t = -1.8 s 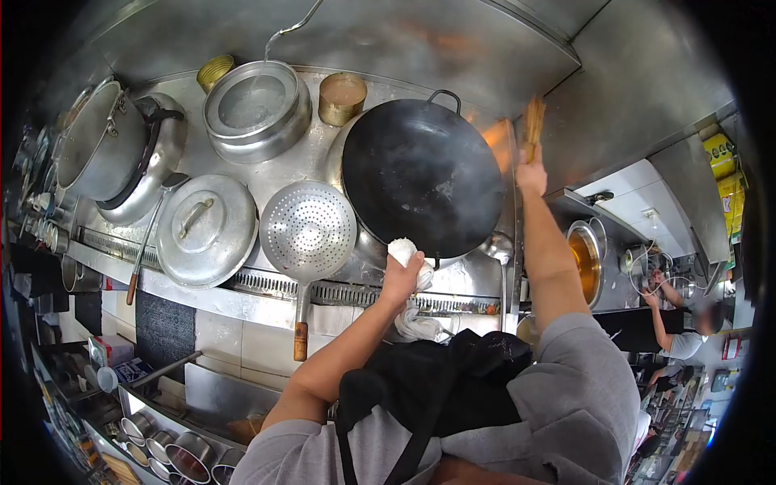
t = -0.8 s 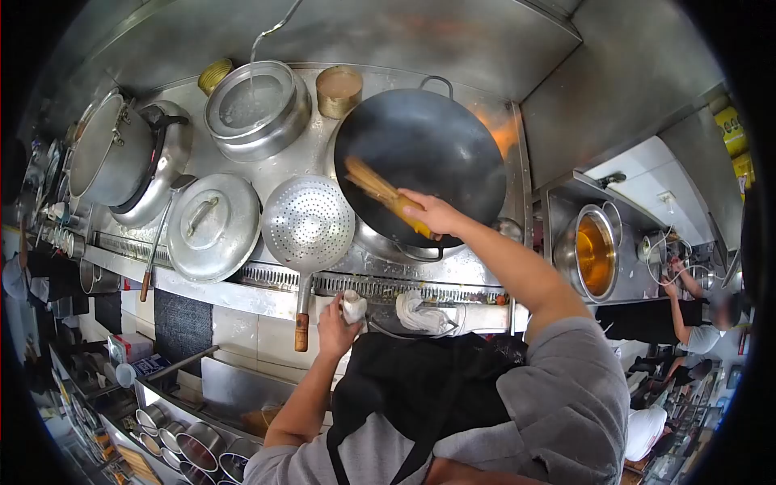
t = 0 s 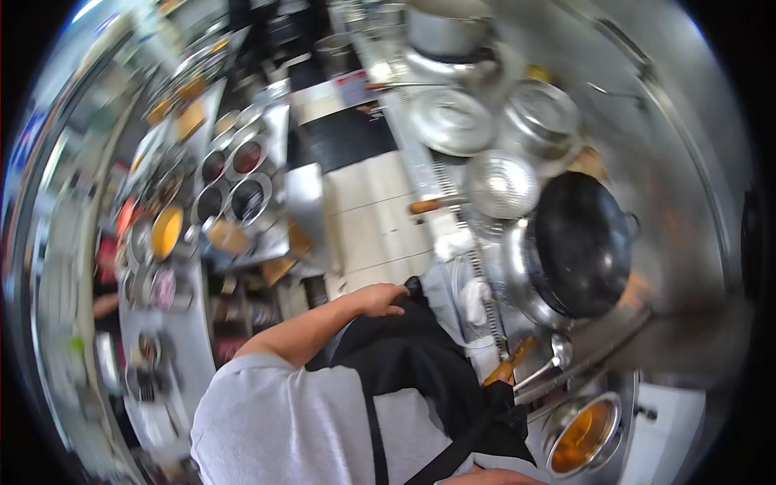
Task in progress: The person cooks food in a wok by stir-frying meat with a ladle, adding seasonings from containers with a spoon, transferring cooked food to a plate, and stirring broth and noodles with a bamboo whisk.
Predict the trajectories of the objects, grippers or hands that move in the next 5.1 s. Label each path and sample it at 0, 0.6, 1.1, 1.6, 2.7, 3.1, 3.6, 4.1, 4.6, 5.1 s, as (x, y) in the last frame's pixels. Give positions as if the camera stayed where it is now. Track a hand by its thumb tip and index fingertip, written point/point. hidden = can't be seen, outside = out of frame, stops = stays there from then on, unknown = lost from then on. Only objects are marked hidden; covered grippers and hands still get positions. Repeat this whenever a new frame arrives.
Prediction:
bamboo wok brush with yellow handle: (509, 363) (509, 358) (509, 355) (509, 355) (509, 355) (509, 355) (513, 353) (542, 404) (543, 383) (561, 404)
long steel ladle with wooden grip: (542, 367) (530, 380) (517, 393) (523, 412) (542, 404) (582, 407) (561, 322) (517, 304) (521, 323) (547, 326)
small steel bowl: (148, 349) (148, 349) (149, 351) hidden (478, 194) (494, 185) stops
portion of chopped meat: hidden (131, 373) (145, 353) hidden (474, 196) (491, 184) stops
left hand: (401, 313)/(406, 294) (252, 344)/(248, 331) (150, 335)/(154, 336) (172, 303)/(174, 303) (466, 197)/(459, 189) (524, 249)/(528, 243) (512, 304)/(517, 296) (482, 272)/(493, 266) (487, 289)/(494, 283) (512, 308)/(510, 306)
right hand: (508, 376)/(515, 373) (463, 352)/(470, 339) (469, 420)/(492, 404) (449, 443)/(459, 445) (473, 447)/(477, 446) (494, 419)/(498, 422) (489, 360)/(517, 364) (505, 413)/(538, 417) (516, 402)/(541, 400) (536, 426)/(562, 426)

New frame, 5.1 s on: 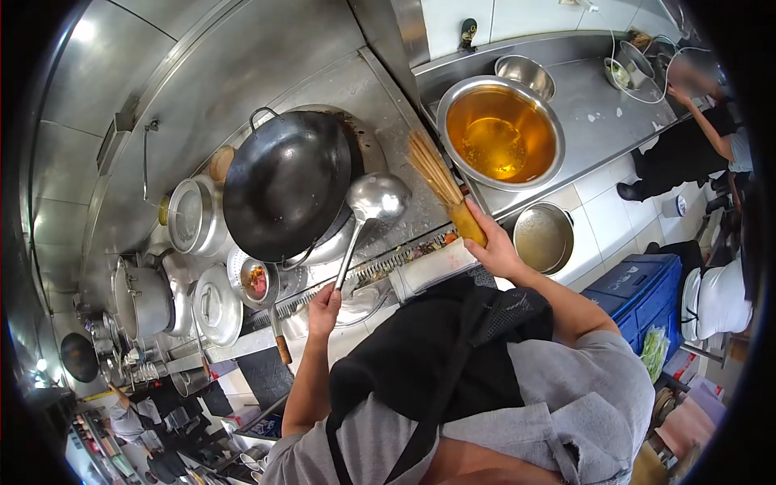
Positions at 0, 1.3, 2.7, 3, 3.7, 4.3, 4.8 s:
bamboo wok brush with yellow handle: (449, 194) (426, 237) stops
long steel ladle with wooden grip: (356, 235) (477, 221) (346, 211) (496, 139) (333, 185) (214, 290) outside
small steel bowl: (256, 280) (255, 279) (207, 273) (243, 223) (257, 207) (239, 440) (334, 483)
portion of chopped meat: (257, 280) (260, 278) (217, 257) (250, 213) (297, 195) stops
left hand: (337, 290)/(340, 285) (252, 291)/(253, 296) (198, 290)/(202, 292) (239, 232)/(240, 237) (253, 222)/(251, 222) (257, 445)/(260, 444) outside
right hand: (469, 240)/(470, 199) (483, 306)/(491, 276) (421, 284)/(406, 243) (536, 278)/(546, 218) (428, 227)/(396, 194) (321, 313)/(291, 287) outside/(281, 483)

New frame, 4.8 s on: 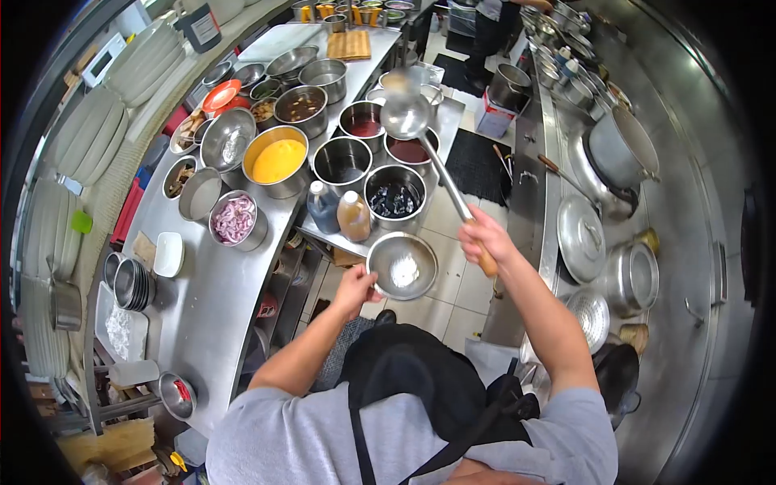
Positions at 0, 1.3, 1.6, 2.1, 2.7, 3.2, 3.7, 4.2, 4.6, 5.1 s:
long steel ladle with wooden grip: (441, 173) (568, 240) (631, 389) (589, 469) (598, 437) (594, 438) (586, 453) (576, 461) (576, 456) (570, 438)
small steel bowl: (401, 266) (518, 183) (631, 330) (638, 404) (640, 372) (630, 387) (581, 397) (556, 424) (531, 434) (215, 351)
left hand: (376, 273)/(376, 277) (483, 157)/(476, 162) (612, 292)/(605, 293) (627, 387)/(630, 384) (616, 355)/(612, 353) (603, 368)/(599, 367) (548, 365)/(540, 365) (521, 389)/(514, 390) (488, 394)/(483, 393) (221, 342)/(221, 339)
right hand: (464, 226)/(460, 204) (571, 340)/(577, 292) (577, 470)/(609, 446) outside (563, 454)/(577, 452) (560, 457)/(574, 454) (556, 468)/(573, 460) (550, 476)/(567, 466) (552, 469)/(570, 458) (534, 452)/(553, 447)

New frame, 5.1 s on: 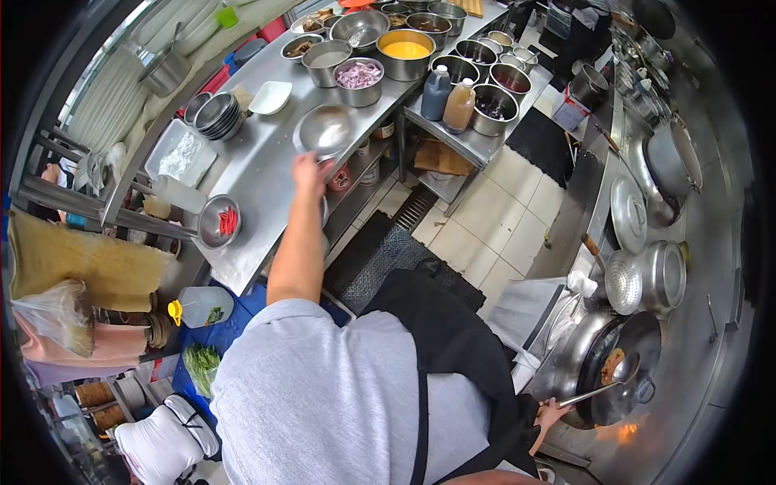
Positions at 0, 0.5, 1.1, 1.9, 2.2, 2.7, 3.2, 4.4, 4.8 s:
long steel ladle with wooden grip: (594, 392) (599, 402) (618, 388) (630, 376) (630, 371) (621, 398) (620, 368) (609, 419) (619, 391)
small steel bowl: (325, 132) (308, 112) hidden hidden hidden hidden hidden hidden hidden
large white towel: (526, 310) (526, 310) (526, 310) (525, 304) (523, 289) (530, 291) (538, 314) stops
left hand: (316, 151)/(315, 151) (444, 162)/(446, 159) (556, 245)/(553, 248) (533, 267)/(527, 265) (520, 233)/(513, 230) (534, 246)/(528, 243) (514, 212)/(518, 219) (508, 221)/(513, 229) (510, 213)/(519, 222)
right hand: (556, 399)/(574, 400) (575, 404)/(583, 408) (592, 386)/(598, 396) (614, 378)/(615, 389) (605, 371)/(613, 384) (594, 398)/(604, 410) (584, 384)/(604, 384) (567, 431)/(587, 430) (587, 392)/(600, 400)

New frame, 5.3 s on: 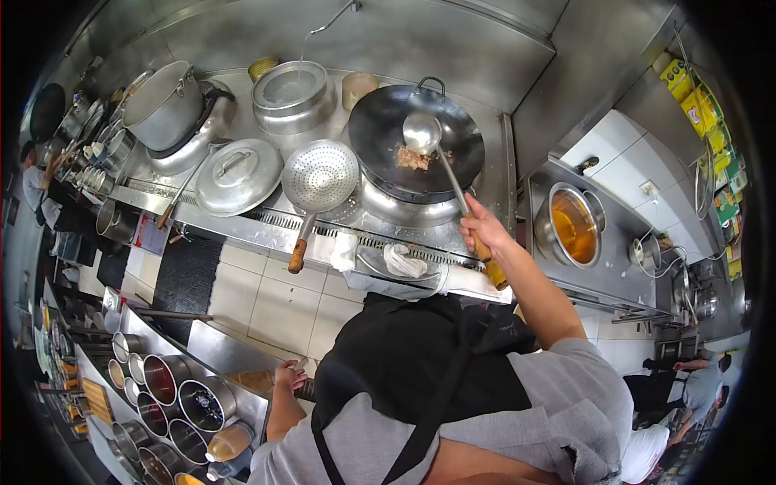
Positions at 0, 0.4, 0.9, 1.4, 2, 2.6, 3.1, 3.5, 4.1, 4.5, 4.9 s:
long steel ladle with wooden grip: (451, 178) (447, 179) (466, 167) (468, 171) (461, 179) (475, 179) (462, 190) (459, 181) (461, 180) (457, 176) (443, 171)
portion of chopped meat: (415, 158) (414, 157) (427, 154) (430, 156) (434, 158) (425, 156) (414, 159) (417, 159) (418, 159) (417, 159) (411, 157)
left hand: (292, 369)/(296, 357) (296, 342)/(302, 328) (307, 358)/(314, 344) (325, 374)/(327, 360) (324, 382)/(323, 373) (306, 361)/(313, 348) (306, 364)/(312, 351) (304, 372)/(310, 359) (302, 375)/(309, 362) (300, 372)/(307, 360) (293, 380)/(295, 367)
right hand: (462, 223)/(468, 194) (460, 222)/(463, 197) (478, 218)/(479, 190) (481, 208)/(478, 183) (479, 216)/(473, 190) (488, 234)/(488, 205) (481, 233)/(480, 208) (472, 225)/(473, 197) (474, 215)/(475, 190) (466, 211)/(469, 187) (451, 213)/(458, 187)

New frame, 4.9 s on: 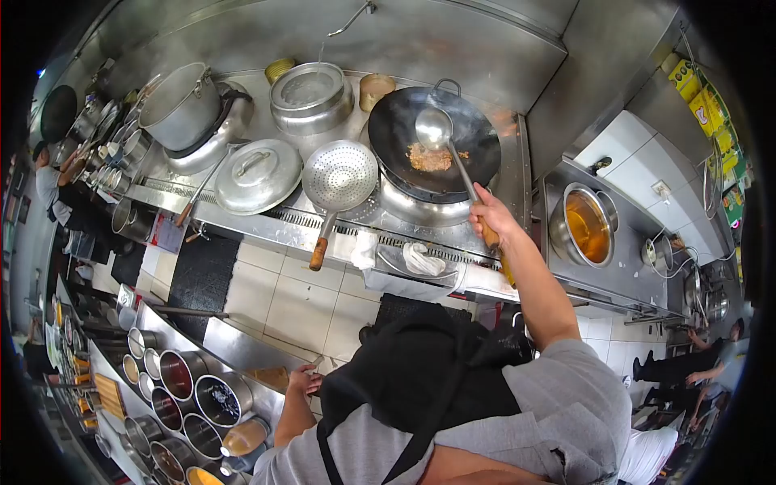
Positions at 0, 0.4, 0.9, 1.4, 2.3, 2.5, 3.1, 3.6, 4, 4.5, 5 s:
long steel ladle with wooden grip: (462, 171) (479, 156) (460, 204) (480, 178) (476, 187) (494, 194) (484, 173) (470, 169) (468, 168) (480, 175) (492, 178)
portion of chopped meat: (430, 158) (428, 154) (422, 164) (440, 154) (441, 162) (448, 167) (439, 151) (425, 154) (432, 157) (447, 157) (448, 153)
left hand: (311, 376)/(313, 363) (297, 344)/(303, 334) (303, 352)/(310, 342) (308, 342)/(315, 332) (329, 351)/(334, 340) (330, 368)/(334, 356) (314, 344)/(320, 333) (318, 349)/(325, 340) (312, 323)/(315, 312) (330, 366)/(335, 357) (334, 372)/(339, 362)
right hand: (470, 212)/(476, 187) (478, 201)/(487, 177) (493, 273)/(486, 231) (489, 225)/(493, 195) (521, 238)/(509, 209) (539, 255)/(531, 220) (491, 220)/(502, 191) (479, 213)/(486, 189) (483, 206)/(485, 184) (497, 215)/(494, 190) (508, 215)/(504, 194)

